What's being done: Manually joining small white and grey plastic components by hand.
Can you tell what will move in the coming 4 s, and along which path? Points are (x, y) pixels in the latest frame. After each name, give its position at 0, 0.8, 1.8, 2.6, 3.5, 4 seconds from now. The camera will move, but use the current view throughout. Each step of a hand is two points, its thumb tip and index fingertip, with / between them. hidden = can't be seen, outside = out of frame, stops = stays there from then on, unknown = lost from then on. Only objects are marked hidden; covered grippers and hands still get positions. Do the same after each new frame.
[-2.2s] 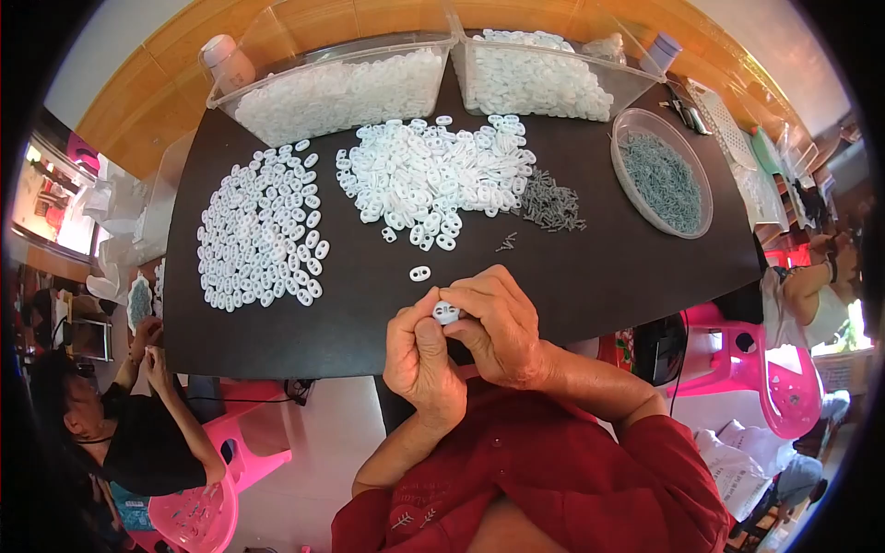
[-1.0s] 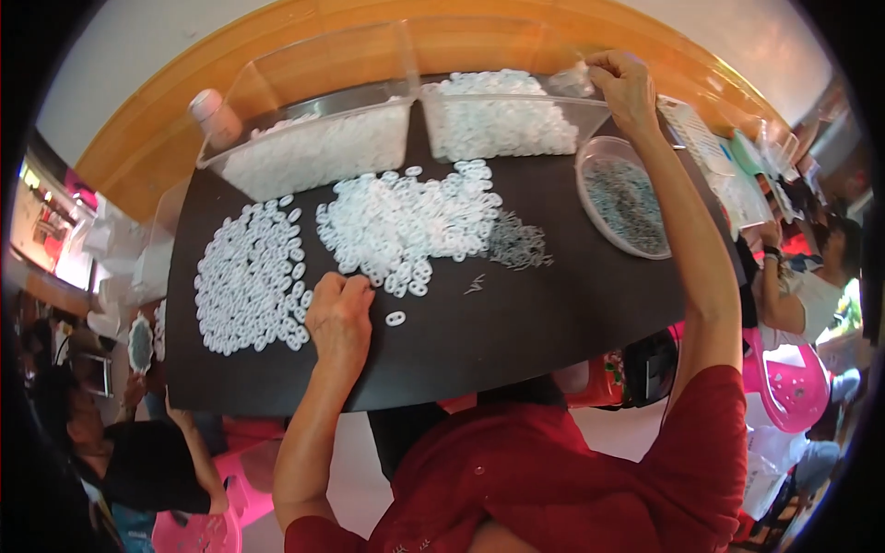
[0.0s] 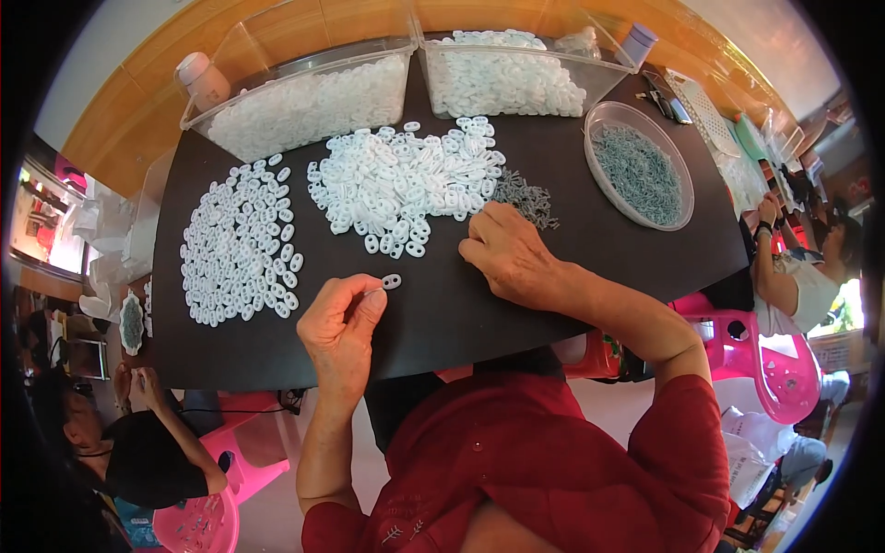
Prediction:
small grey pin: hidden hidden (432, 267) hidden (423, 285) (424, 291)
left hand: (382, 292)/(377, 284) (417, 279)/(417, 272) (429, 262)/(421, 261) (420, 273)/(417, 269) (413, 291)/(410, 277) (410, 293)/(418, 286)
right hand: (482, 256)/(475, 256) (457, 238)/(453, 232) (442, 274)/(436, 254) (441, 284)/(444, 280) (441, 287)/(435, 283) (438, 291)/(432, 287)

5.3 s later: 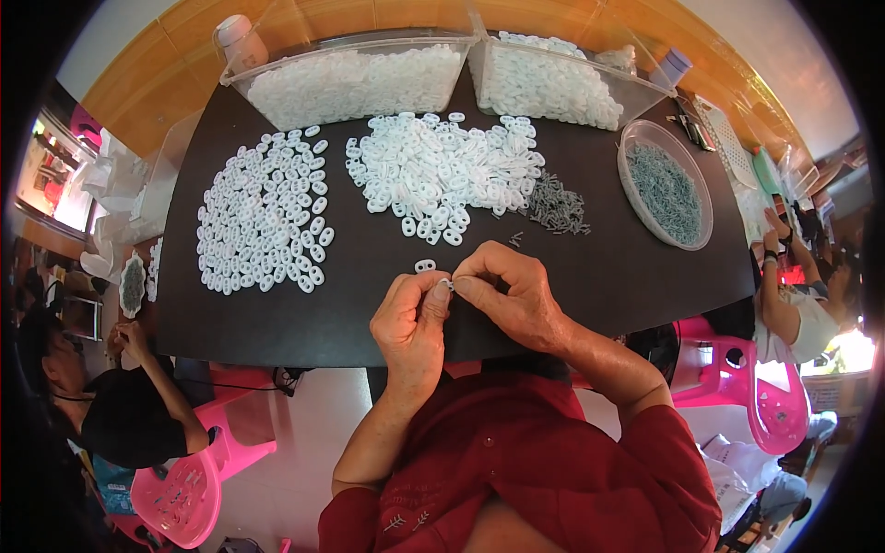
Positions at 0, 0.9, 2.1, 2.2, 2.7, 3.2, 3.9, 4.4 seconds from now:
white oval plastic piece: (447, 283) (420, 290) (421, 278) (428, 280) (438, 283) stops
white oval plastic piece: (425, 265) (425, 265) (448, 279) (446, 278) (451, 274) (460, 262) (448, 271) (445, 275)
small grey pin: (451, 285) (429, 285) (428, 273) (435, 275) (440, 276) (445, 276) (443, 281) hidden
left hand: (447, 284)/(447, 281) (421, 289)/(423, 284) (419, 277)/(425, 271) (420, 277)/(427, 272) (431, 279)/(440, 275) (432, 284)/(434, 277) (433, 285)/(436, 278) (439, 287)/(437, 272)
right hand: (464, 283)/(463, 284) (462, 270)/(462, 265) (456, 282)/(447, 269) (456, 282)/(447, 267) (457, 272)/(449, 262) (469, 262)/(460, 247) (458, 269)/(450, 259) (460, 275)/(452, 263)

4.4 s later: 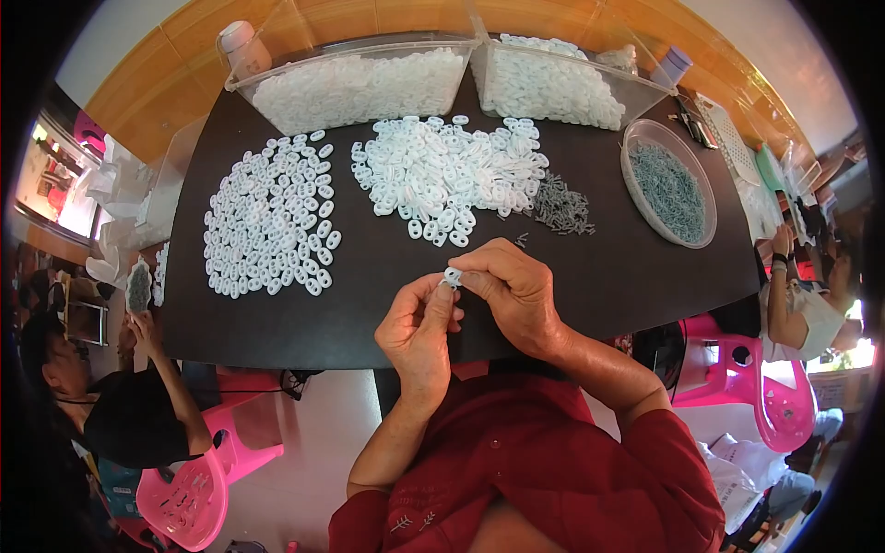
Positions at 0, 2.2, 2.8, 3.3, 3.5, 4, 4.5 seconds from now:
white oval plastic piece: (448, 285) (455, 290) (454, 294) (450, 296) (450, 299) stops
white oval plastic piece: (452, 276) (454, 282) (452, 287) (449, 290) (450, 293) (445, 296) (449, 301)
left hand: (446, 288)/(444, 274) (445, 291)/(446, 266) (438, 295)/(440, 276) (435, 298)/(440, 278) (436, 302)/(441, 282) (427, 304)/(432, 284) (433, 312)/(437, 291)
right hand: (467, 276)/(459, 265) (460, 301)/(460, 276) (456, 304)/(456, 271) (452, 301)/(456, 276) (454, 302)/(458, 279) (445, 310)/(453, 284) (443, 309)/(454, 288)

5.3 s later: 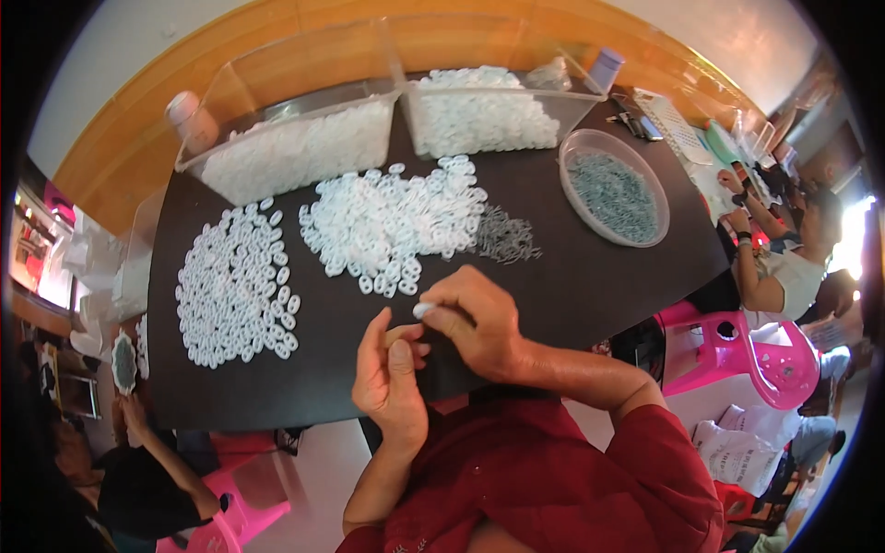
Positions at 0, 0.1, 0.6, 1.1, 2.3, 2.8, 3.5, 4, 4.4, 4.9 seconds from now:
white oval plastic piece: (422, 311) (460, 238) hidden hidden hidden hidden hidden hidden hidden hidden
white oval plastic piece: (423, 308) (460, 235) hidden hidden hidden hidden hidden hidden hidden hidden
white oval plastic piece: (389, 289) (389, 289) (389, 289) (389, 289) (408, 323) (412, 327) (407, 325) (405, 328) (411, 329) (413, 333)
left hand: (396, 342)/(392, 316) (386, 336)/(380, 314) (354, 302)/(356, 281) (376, 300)/(378, 285) (412, 325)/(407, 318) (423, 331)/(414, 318) (405, 325)/(404, 320) (412, 330)/(413, 319) (414, 331)/(418, 321) (418, 334)/(421, 328)
right hand: (436, 304)/(434, 293) (472, 237)/(470, 228) (516, 125)/(515, 112) (498, 220)/(495, 212) (455, 267)/(454, 261) (447, 273)/(450, 268) (436, 288)/(438, 286) (431, 320)/(426, 316) stops

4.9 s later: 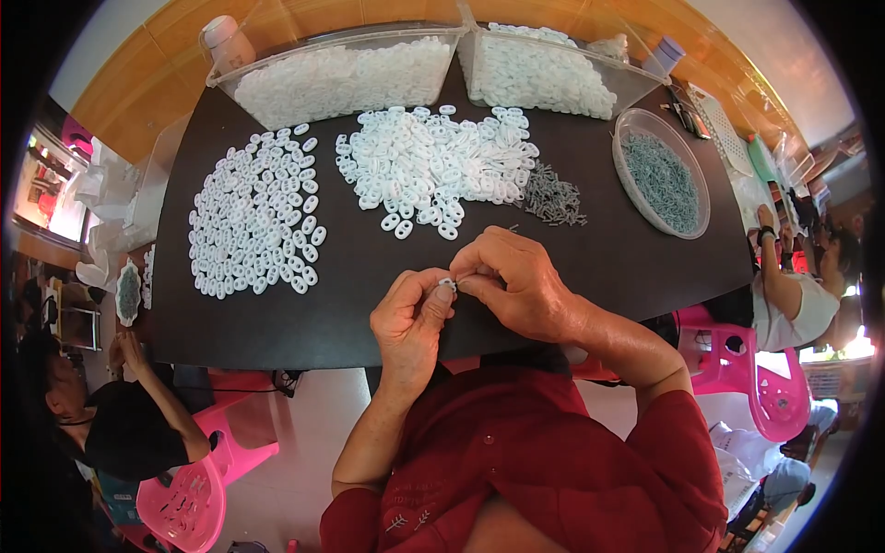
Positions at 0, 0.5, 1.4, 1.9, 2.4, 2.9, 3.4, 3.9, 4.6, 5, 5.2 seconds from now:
white oval plastic piece: (447, 283) (449, 287) (440, 284) (428, 278) (423, 276) (427, 278) (425, 282) (426, 279) (435, 282) stops
white oval plastic piece: (448, 232) (448, 232) (448, 232) (446, 229) (443, 250) (439, 256) (433, 264) (426, 270) (434, 273) stops
small grey pin: (455, 285) hidden hidden (438, 275) (433, 273) (436, 272) (432, 275) hidden hidden hidden hidden
left hand: (450, 285)/(454, 279) (454, 288)/(453, 282) (444, 286)/(448, 277) (427, 282)/(427, 268) (425, 281)/(423, 262) (429, 281)/(423, 262) (429, 281)/(421, 259) (426, 281)/(416, 255) (422, 277)/(425, 255) stops
right hand: (464, 278)/(463, 270) (463, 284)/(466, 276) (454, 282)/(455, 282) (454, 241)/(458, 234) (455, 250)/(455, 250) (450, 248)/(444, 246) (443, 257)/(437, 253) (440, 269)/(430, 264) (443, 287)/(440, 262) stops

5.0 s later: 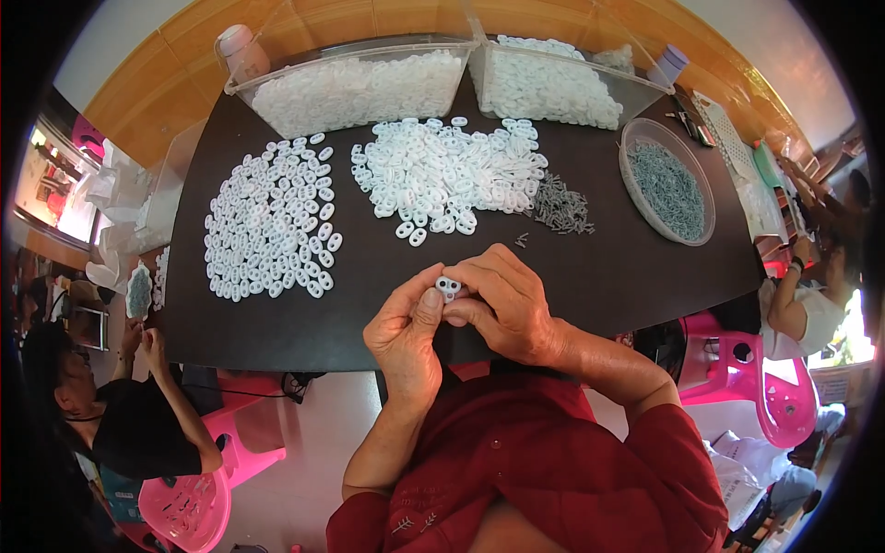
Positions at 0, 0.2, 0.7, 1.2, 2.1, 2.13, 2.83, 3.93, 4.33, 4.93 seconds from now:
white oval plastic piece: (448, 293) (450, 294) (447, 297) (448, 305) (448, 309) (448, 309) (445, 308) (442, 305) (437, 311) (438, 318)
white oval plastic piece: (448, 285) (451, 284) (445, 291) (447, 296) (443, 296) (443, 296) (444, 303) (442, 301) (435, 305) (438, 314)
left hand: (438, 290)/(438, 268) (436, 288)/(437, 266) (433, 299)/(432, 274) (442, 303)/(438, 278) (439, 303)/(436, 280) (439, 303)/(436, 280) (428, 310)/(436, 293) (427, 313)/(430, 291) (412, 314)/(422, 296) (423, 328)/(427, 302)
right hand: (453, 299)/(453, 272) (455, 300)/(454, 269) (449, 307)/(449, 276) (459, 307)/(452, 284) (460, 298)/(450, 287) (457, 301)/(449, 287) (443, 317)/(450, 295) (442, 311)/(450, 286) (434, 320)/(443, 290) (435, 328)/(443, 300)

